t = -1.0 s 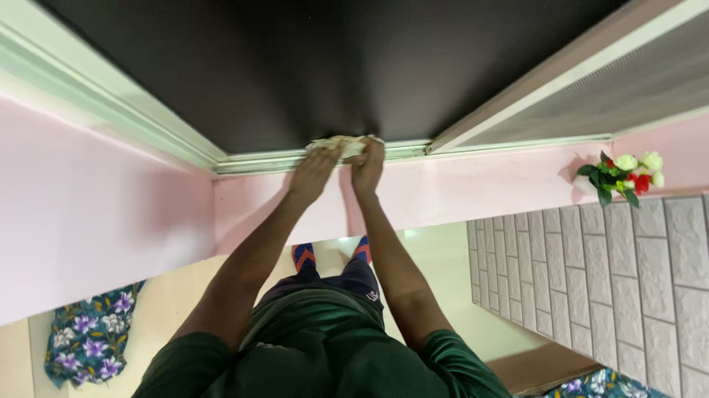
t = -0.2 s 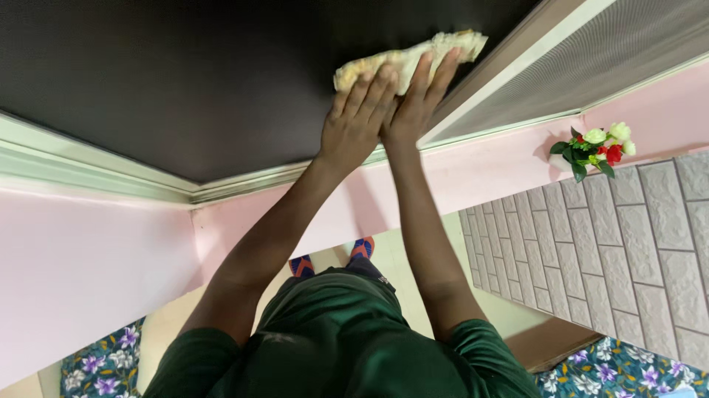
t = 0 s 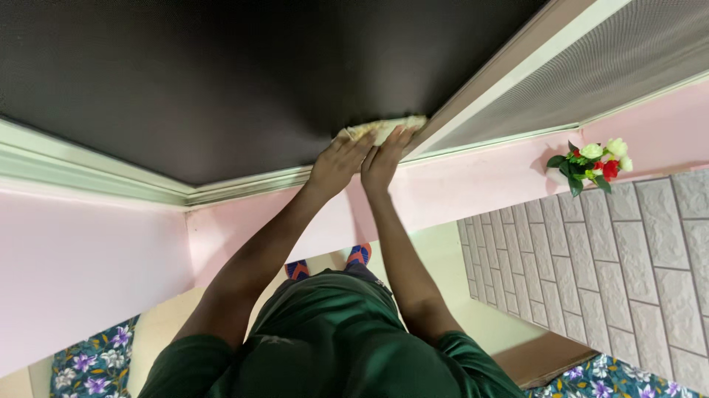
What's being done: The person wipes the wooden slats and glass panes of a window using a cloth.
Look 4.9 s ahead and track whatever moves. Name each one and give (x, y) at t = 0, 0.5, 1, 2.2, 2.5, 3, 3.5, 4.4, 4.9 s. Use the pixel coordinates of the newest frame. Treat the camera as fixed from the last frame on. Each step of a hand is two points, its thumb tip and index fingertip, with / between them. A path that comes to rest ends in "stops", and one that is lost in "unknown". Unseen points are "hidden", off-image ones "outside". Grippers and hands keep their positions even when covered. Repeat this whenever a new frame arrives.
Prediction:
cream cleaning cloth: (382, 129) (392, 87) (376, 101) outside (178, 113) (322, 82) (330, 158) (185, 66) outside
left hand: (354, 156)/(368, 138) (365, 130)/(373, 98) (348, 133)/(359, 105) (69, 62)/outside (182, 146)/(161, 125) (317, 131)/(299, 102) (316, 183)/(325, 161) (191, 122)/(143, 88) outside
right hand: (377, 143)/(401, 125) (380, 105)/(415, 78) (358, 115)/(395, 87) (75, 43)/outside (197, 141)/(171, 114) (321, 108)/(329, 68) (332, 167)/(357, 149) (196, 103)/(193, 61) outside

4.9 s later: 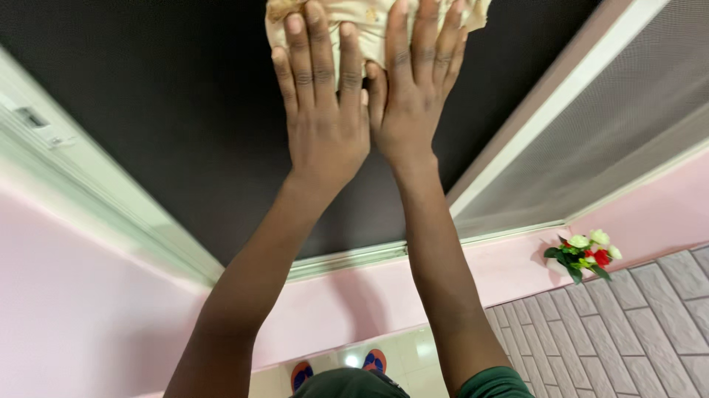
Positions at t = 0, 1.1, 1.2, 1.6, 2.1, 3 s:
cream cleaning cloth: (374, 20) (483, 103) (509, 88) (468, 156) (417, 184) (203, 234)
white-framed sliding mesh screen: (598, 138) (598, 138) (598, 138) (590, 115) (551, 121) (330, 150)
left hand: (367, 82)/(345, 25) (463, 139)/(474, 113) (481, 126)/(493, 97) (442, 184)/(453, 163) (415, 212)/(409, 190) (235, 261)/(200, 245)
right hand: (376, 58)/(401, 7) (493, 145)/(500, 126) (503, 126)/(511, 104) (468, 171)/(477, 159) (425, 199)/(424, 184) (226, 243)/(210, 232)

